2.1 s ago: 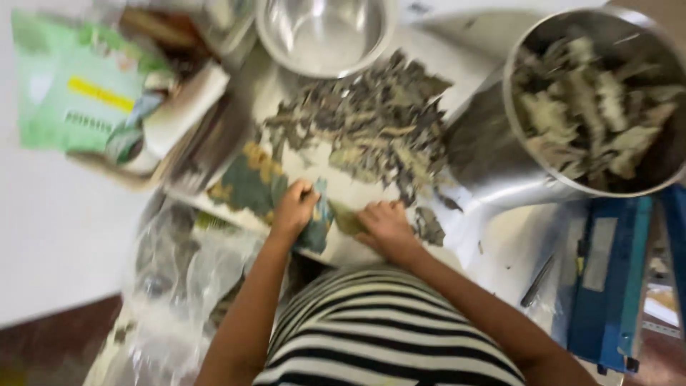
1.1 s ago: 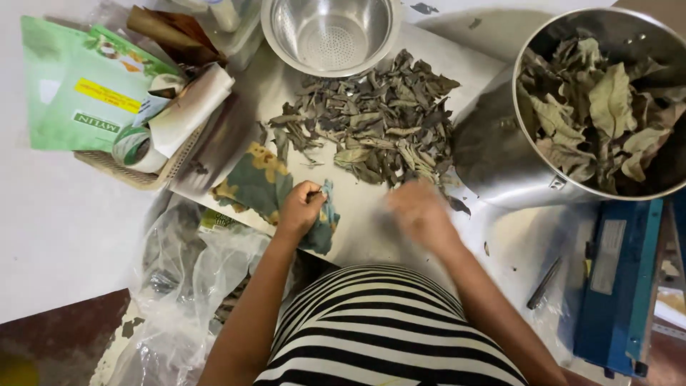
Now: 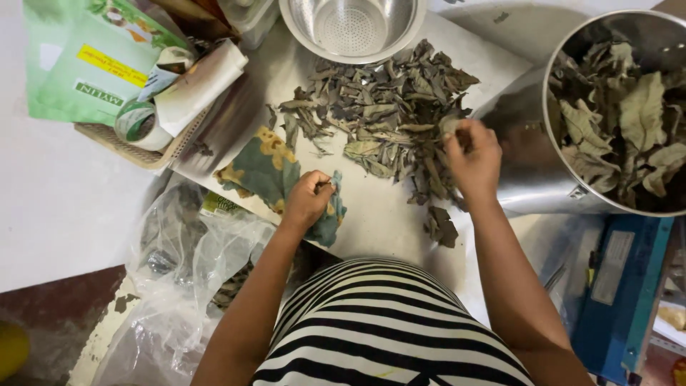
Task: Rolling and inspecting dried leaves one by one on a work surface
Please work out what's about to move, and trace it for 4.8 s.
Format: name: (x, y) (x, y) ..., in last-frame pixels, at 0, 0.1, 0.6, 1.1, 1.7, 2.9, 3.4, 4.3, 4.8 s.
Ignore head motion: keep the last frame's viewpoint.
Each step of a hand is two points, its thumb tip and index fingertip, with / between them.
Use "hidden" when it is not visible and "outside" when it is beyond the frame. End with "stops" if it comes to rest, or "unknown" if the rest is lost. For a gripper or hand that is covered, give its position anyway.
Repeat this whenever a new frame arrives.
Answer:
folded olive dried leaf: (450, 129) (448, 138) (405, 189) (393, 203) (393, 206) (406, 205) (394, 208) (389, 223) (370, 230)
left hand: (334, 189)/(330, 186) (335, 189)/(331, 185) (329, 184)/(329, 179) (388, 223)/(382, 200) (385, 223)/(377, 205) (406, 228)/(397, 195) (393, 222)/(388, 202) (391, 221)/(393, 217) (374, 222)/(377, 221)
right hand: (448, 138)/(455, 129) (459, 138)/(465, 135) (423, 174)/(422, 177) (390, 206)/(394, 197) (395, 208)/(399, 205) (408, 203)/(414, 204) (418, 196)/(407, 198) (419, 194)/(422, 199) (449, 181)/(452, 187)

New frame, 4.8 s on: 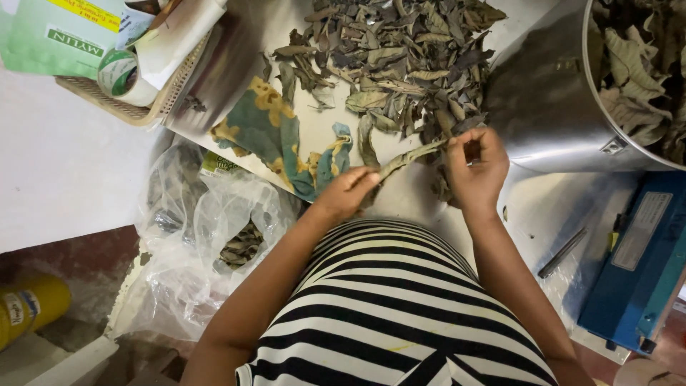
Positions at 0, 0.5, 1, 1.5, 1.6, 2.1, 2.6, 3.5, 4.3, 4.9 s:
folded olive dried leaf: (371, 191) (372, 180) (391, 190) (376, 195) (376, 191) (378, 190) (377, 191) (389, 199) (387, 191) (385, 179)
narrow pale curled dried leaf: (412, 157) (404, 65) stops
left hand: (374, 182)/(378, 181) (368, 179)/(371, 176) (378, 192)/(378, 192) (352, 158)/(338, 130) (346, 158)/(337, 141) (366, 188)/(370, 186) (359, 188)/(360, 190) (385, 192)/(381, 191) (373, 189)/(365, 181) (338, 169)/(339, 164)
right hand: (459, 136)/(462, 142) (416, 154)/(421, 150) (390, 198)/(387, 182) (401, 200)/(393, 203) (400, 196)/(386, 193) (383, 201)/(375, 186) (385, 197)/(378, 186) (387, 187)/(378, 185) (399, 181)/(384, 177) (411, 173)/(396, 168)

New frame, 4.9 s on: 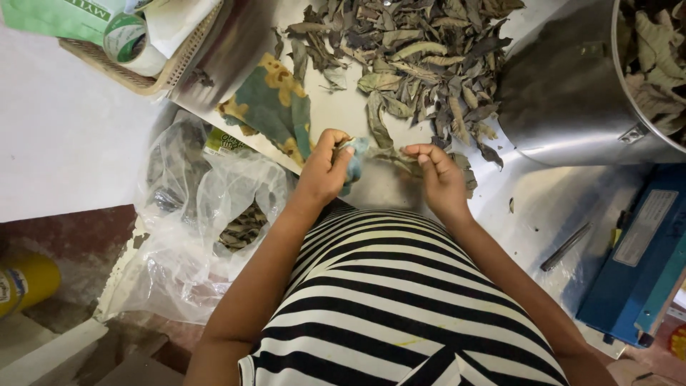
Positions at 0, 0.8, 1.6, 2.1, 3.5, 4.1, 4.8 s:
green cloth with yellow flowers: (283, 118) (283, 115) (284, 112) (282, 114) (296, 106) (294, 120) (286, 123)
folded olive dried leaf: (397, 162) (386, 159) (398, 162) (399, 168) (409, 171) outside hidden
left hand: (349, 150)/(350, 144) (364, 166)/(369, 143) (345, 145)/(364, 137) (367, 153)/(372, 149) (400, 159)/(403, 160) (284, 141)/(306, 136) (293, 154)/(298, 146)
right hand: (423, 157)/(408, 151) (406, 172)/(399, 153) (408, 184)/(393, 149) (411, 194)/(394, 146) (413, 192)/(400, 155) outside (370, 162)/(374, 125)

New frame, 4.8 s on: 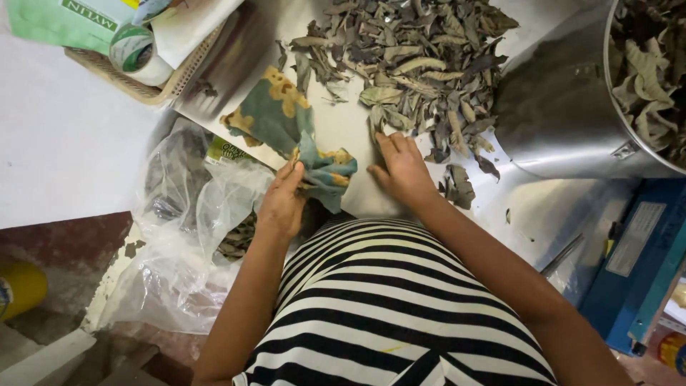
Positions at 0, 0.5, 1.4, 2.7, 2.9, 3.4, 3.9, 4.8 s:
green cloth with yellow flowers: (292, 134) (290, 128) (300, 124) (291, 129) (292, 126) (279, 110) (286, 110) (286, 118)
long grey-green dried leaf: (376, 131) (395, 164) (407, 189) (386, 184) (384, 168) (372, 133) (374, 133) (379, 158)
left hand: (297, 165)/(302, 156) (326, 161)/(324, 143) (382, 166)/(396, 162) (312, 152)/(316, 136) (287, 146)/(293, 131) (318, 131)/(319, 125) (300, 121)/(303, 119) (363, 156)/(368, 151)
right hand: (373, 173)/(377, 137) (409, 170)/(392, 153) (404, 176)/(405, 183) (395, 164)/(376, 158) (392, 165)/(389, 159) (383, 140)/(374, 133) (382, 150)/(375, 145) (385, 177)/(382, 169)

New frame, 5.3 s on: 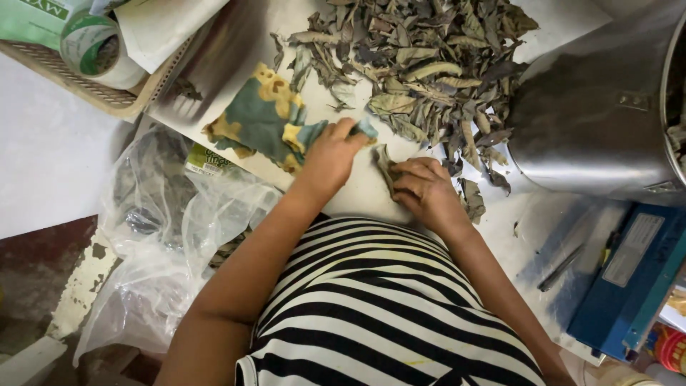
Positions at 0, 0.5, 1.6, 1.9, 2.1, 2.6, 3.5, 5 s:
green cloth with yellow flowers: (279, 123) (277, 126) (278, 130) (281, 135) (280, 137) (272, 126) (266, 130) (262, 121)
long grey-green dried leaf: (387, 172) (393, 182) (395, 188) (411, 197) (412, 196) (384, 176) hidden hidden
narrow pale curled dried leaf: (433, 69) (433, 69) (433, 69) (433, 69) (433, 69) (433, 69) (433, 69) (429, 52)
left hand: (361, 148)/(365, 142) (373, 171)/(387, 164) (380, 182)/(382, 180) (402, 200)/(403, 200) (403, 202)/(403, 203) (356, 161)/(359, 157) (339, 133)/(346, 126) (337, 131)/(342, 122)
right hand: (391, 197)/(391, 186) (390, 199)/(396, 183) (410, 192)/(405, 193) (411, 187)/(402, 189) (411, 190)/(403, 187) (407, 187)/(403, 192) outside (452, 64)/(457, 52)

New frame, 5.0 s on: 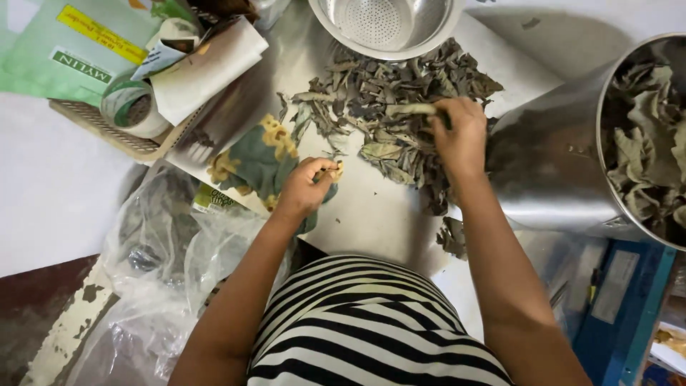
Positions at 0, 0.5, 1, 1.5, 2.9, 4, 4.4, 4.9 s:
narrow pale curled dried leaf: (412, 109) (372, 192) (364, 208) (376, 209) (381, 208) (372, 215) (387, 217) (385, 217)
left hand: (333, 176)/(337, 167) (347, 177)/(352, 168) (350, 198)/(356, 197) (349, 196)/(358, 198) (369, 211)/(372, 209) (356, 222)/(356, 223) (370, 226)/(371, 224) (361, 218)/(364, 218)
right hand: (431, 120)/(434, 110) (375, 199)/(379, 186) (365, 222)/(368, 206) (385, 208)/(382, 205) (378, 221)/(380, 207) (378, 219)/(379, 217) (377, 222)/(377, 215) (379, 225)/(381, 211)

